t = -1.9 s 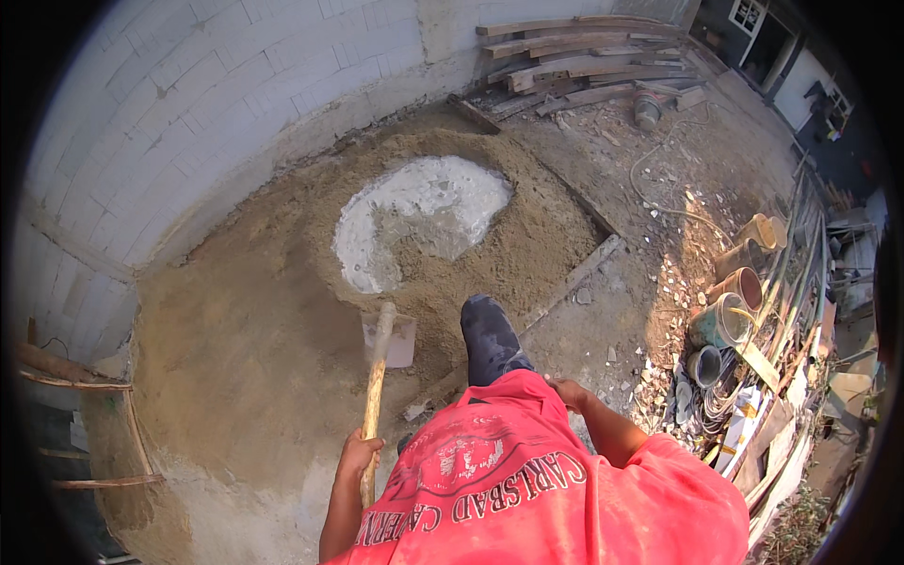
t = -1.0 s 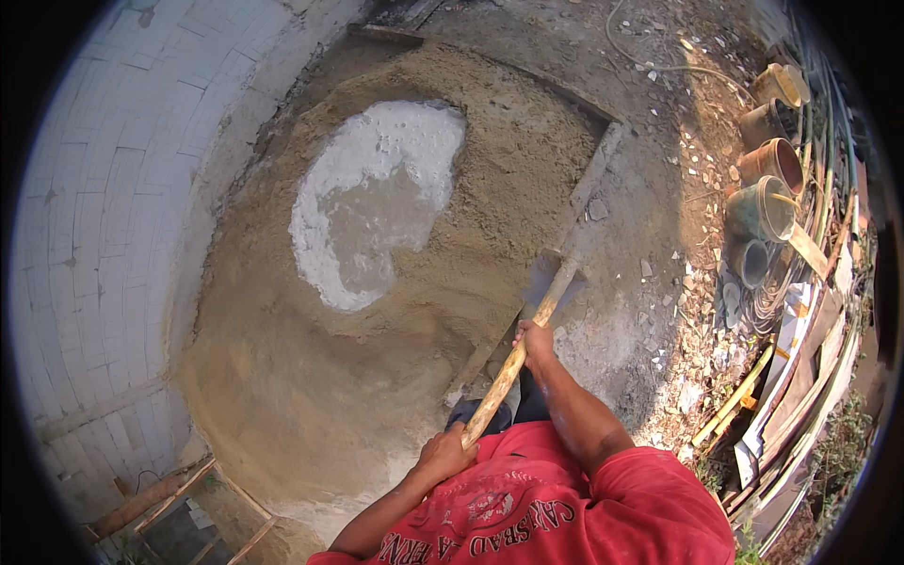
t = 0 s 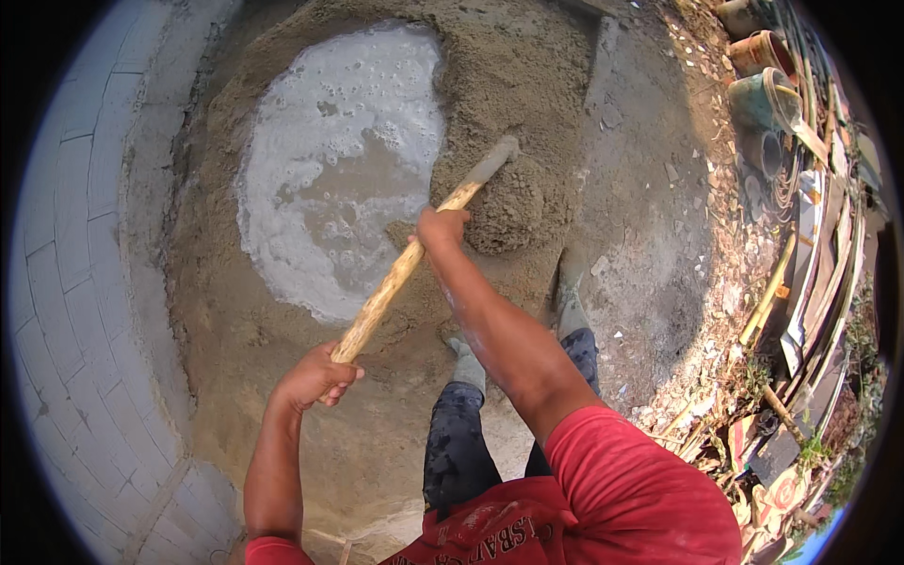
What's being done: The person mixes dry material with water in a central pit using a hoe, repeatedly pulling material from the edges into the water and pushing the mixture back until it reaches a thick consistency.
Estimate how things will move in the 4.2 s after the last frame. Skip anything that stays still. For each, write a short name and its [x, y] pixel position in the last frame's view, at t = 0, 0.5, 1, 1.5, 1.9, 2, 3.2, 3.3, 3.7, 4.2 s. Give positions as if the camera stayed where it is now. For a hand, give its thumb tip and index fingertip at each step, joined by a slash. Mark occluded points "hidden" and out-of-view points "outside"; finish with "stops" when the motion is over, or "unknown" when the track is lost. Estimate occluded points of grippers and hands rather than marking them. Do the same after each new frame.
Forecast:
hoe with wooden handle and metal blade: [442, 219] [590, 233] [496, 295] [501, 320] [511, 326] [482, 333] [479, 266] [430, 284] [391, 325] [526, 255]
left hand: [359, 376]/[352, 364] [522, 380]/[511, 364] [399, 379]/[400, 358] [402, 476]/[391, 460] [404, 383]/[408, 367] [365, 392]/[370, 377] [440, 374]/[435, 368] [372, 402]/[370, 386] [311, 456]/[302, 445] [517, 387]/[511, 380]
right hand: [431, 214]/[452, 217] [571, 227]/[576, 232] [508, 265]/[509, 271] [473, 325]/[482, 327] [521, 299]/[521, 303] [495, 305]/[495, 311] [482, 240]/[487, 240] [448, 247]/[453, 246] [361, 332]/[371, 332] [521, 262]/[533, 263]

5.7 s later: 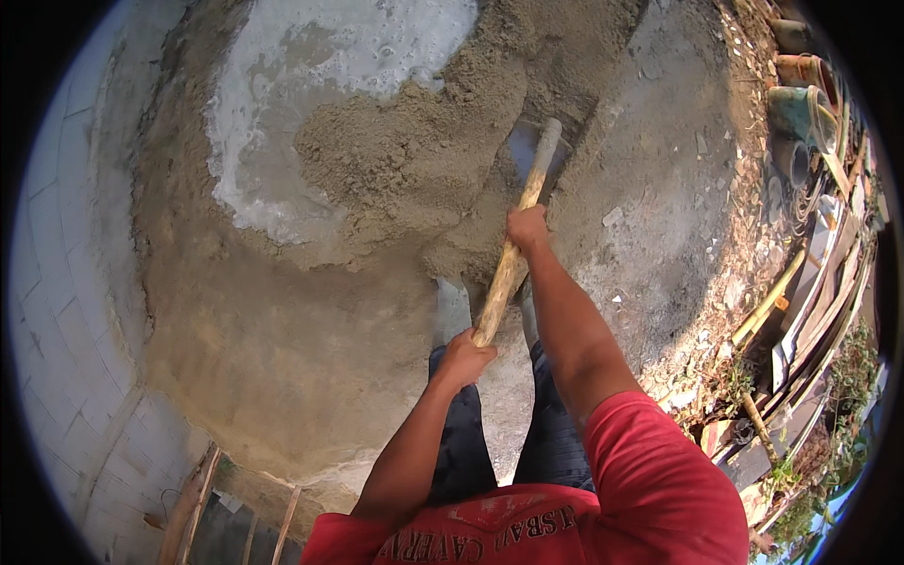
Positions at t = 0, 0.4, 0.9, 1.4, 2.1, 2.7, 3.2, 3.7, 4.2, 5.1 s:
hoe with wooden handle and metal blade: [525, 209] [502, 281] [507, 279] [526, 115] [684, 40] [590, 27] [582, 4] [652, 22] outside [621, 64]
left hand: [500, 351]/[488, 346] [489, 389]/[469, 381] [456, 514]/[429, 421] [415, 332]/[396, 306] [703, 202]/[667, 203] [609, 55]/[583, 70] [355, 172]/[347, 156] [676, 111]/[651, 115] outside [654, 152]/[630, 155]
right hand: [514, 211]/[530, 216] [496, 265]/[497, 268] [507, 202]/[509, 208] [492, 127]/[501, 126] [670, 58]/[672, 63] [576, 37]/[574, 43] outside/[541, 13] [631, 26]/[636, 36] outside [616, 62]/[621, 75]

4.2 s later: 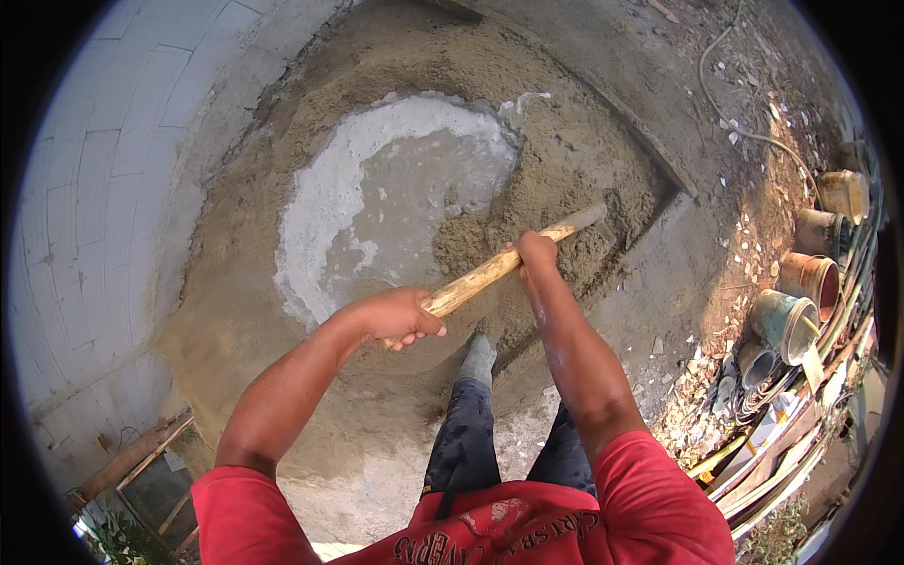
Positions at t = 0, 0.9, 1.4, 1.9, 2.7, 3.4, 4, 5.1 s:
hoe with wooden handle and metal blade: [508, 258] [565, 310] [511, 309] [570, 309] [533, 323] [558, 324] [559, 345] [487, 375]
left hand: [443, 337]/[433, 327] [534, 398]/[525, 390] [449, 385]/[442, 373] [467, 424]/[460, 406] [503, 407]/[497, 403] [431, 441]/[426, 424] [490, 454]/[488, 441] [454, 449]/[448, 442]
right hand: [522, 235]/[531, 245] [568, 300]/[571, 308] [515, 292]/[515, 296] [545, 315]/[555, 319] [525, 314]/[527, 315] [519, 339]/[529, 345] [541, 348]/[549, 348] [487, 363]/[486, 367]

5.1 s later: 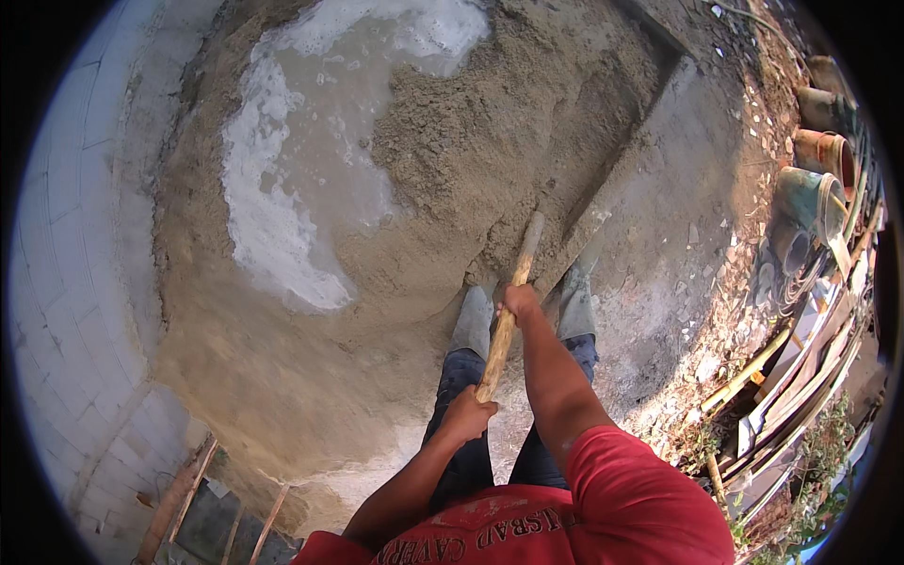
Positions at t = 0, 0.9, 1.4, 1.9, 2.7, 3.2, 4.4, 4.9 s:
hoe with wooden handle and metal blade: [513, 297] [416, 301] [563, 252] [467, 347] [365, 394] [454, 348] [298, 394] [361, 370]
left hand: [496, 404]/[485, 396] [285, 455]/[283, 436] [542, 372]/[535, 362] [452, 443]/[445, 438] [272, 457]/[267, 442] [424, 439]/[421, 430] [197, 416]/[197, 406] [296, 411]/[296, 406]
right hand: [508, 282]/[508, 288] [366, 316]/[393, 311] [552, 240]/[559, 242] [459, 341]/[469, 337] [317, 406]/[336, 402] [448, 352]/[466, 351] [261, 387]/[276, 387] [361, 356]/[365, 357]

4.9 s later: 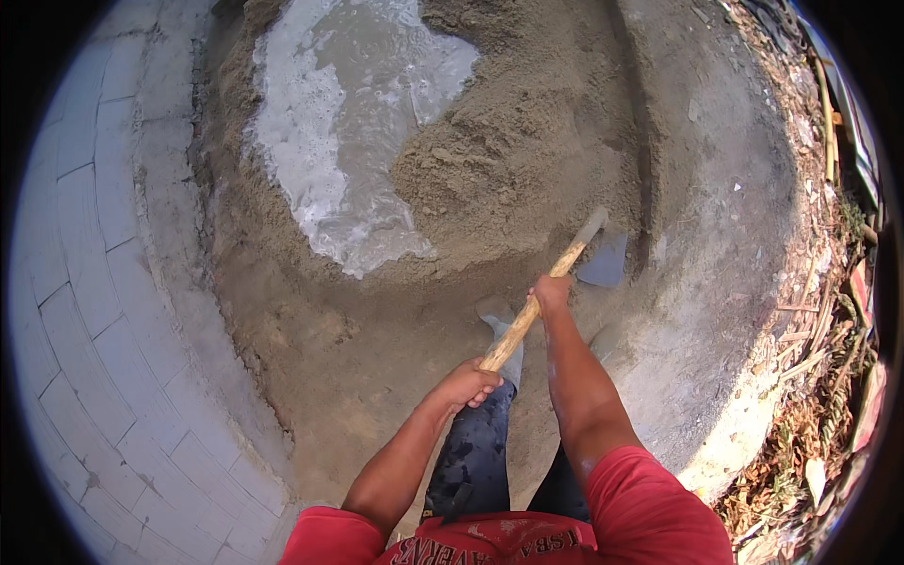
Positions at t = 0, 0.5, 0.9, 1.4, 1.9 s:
hoe with wooden handle and metal blade: [554, 278] [367, 315] [565, 345] [530, 308] [303, 322]
left hand: [500, 383]/[495, 380] [235, 449]/[239, 431] [501, 477]/[488, 456] [459, 393]/[454, 380] [193, 389]/[194, 368]
right hand: [539, 277]/[544, 278] [332, 314]/[360, 318] [540, 356]/[541, 356] [518, 301]/[517, 304] [296, 297]/[296, 301]

